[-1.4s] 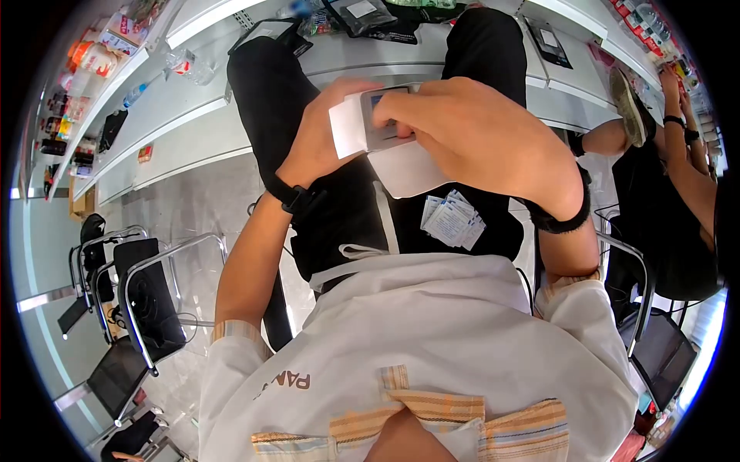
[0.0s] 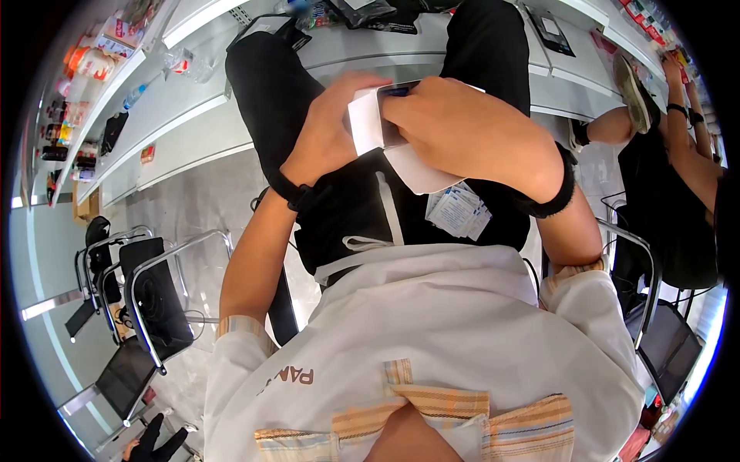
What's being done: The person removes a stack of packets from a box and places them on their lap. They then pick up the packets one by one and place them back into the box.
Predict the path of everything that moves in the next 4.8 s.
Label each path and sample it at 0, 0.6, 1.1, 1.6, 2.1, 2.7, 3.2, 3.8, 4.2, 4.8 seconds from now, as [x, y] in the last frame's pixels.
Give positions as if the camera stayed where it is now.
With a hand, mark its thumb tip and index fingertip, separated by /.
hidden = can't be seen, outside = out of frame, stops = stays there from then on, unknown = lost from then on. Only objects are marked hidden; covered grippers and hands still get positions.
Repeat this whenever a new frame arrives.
white cardboard box: [387, 136] [388, 132] [388, 134] [389, 136] [388, 137] [412, 108] [411, 103] stops
left hand: [380, 127]/[386, 76] [384, 127]/[389, 77] [390, 131]/[392, 78] [388, 132]/[391, 79] [389, 127]/[389, 78] [377, 122]/[371, 74] [374, 122]/[365, 70] stops
right hand: [411, 125]/[409, 121] [417, 127]/[409, 122] [419, 129]/[412, 123] [420, 131]/[412, 126] [418, 125]/[407, 120] [517, 198]/[488, 201] [462, 219]/[442, 184] [459, 208]/[448, 193] [459, 200]/[452, 186] [458, 194]/[459, 185]

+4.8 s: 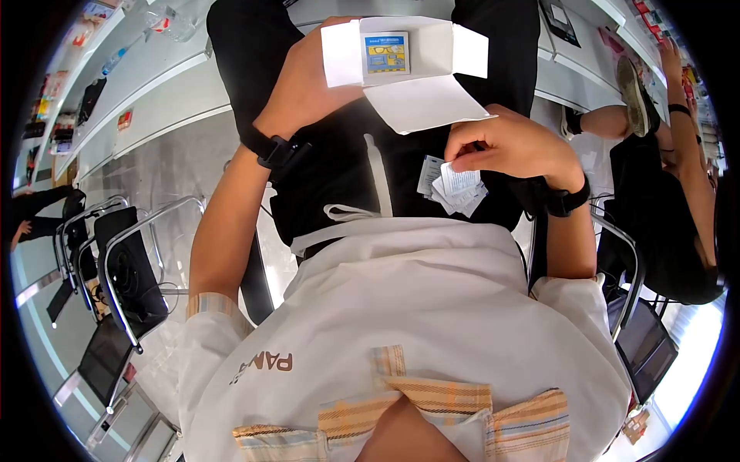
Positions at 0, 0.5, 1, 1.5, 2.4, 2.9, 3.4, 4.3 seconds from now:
white cardboard box: [409, 64] [410, 64] [408, 62] [411, 61] [386, 65] [388, 79] [386, 84] [382, 89]
blue and yellow wipe packet: [460, 179] [471, 191] [468, 206] [549, 93] [503, 28] [449, 55] [420, 64] [415, 72]
blue and yellow wipe packet: [386, 54] [386, 55] [385, 55] [387, 54] [379, 54] [374, 56] [371, 54] hidden
left hand: [365, 82]/[359, 24] [367, 83]/[360, 24] [365, 81]/[362, 23] [373, 82]/[366, 25] [366, 80]/[362, 41] [364, 79]/[367, 30] stops
right hand: [455, 167]/[457, 158] [478, 178]/[473, 172] [533, 198]/[502, 192] [571, 113]/[583, 76] [519, 4]/outside [474, 35]/[478, 28] [446, 36]/[448, 38] [447, 68]/[432, 58]

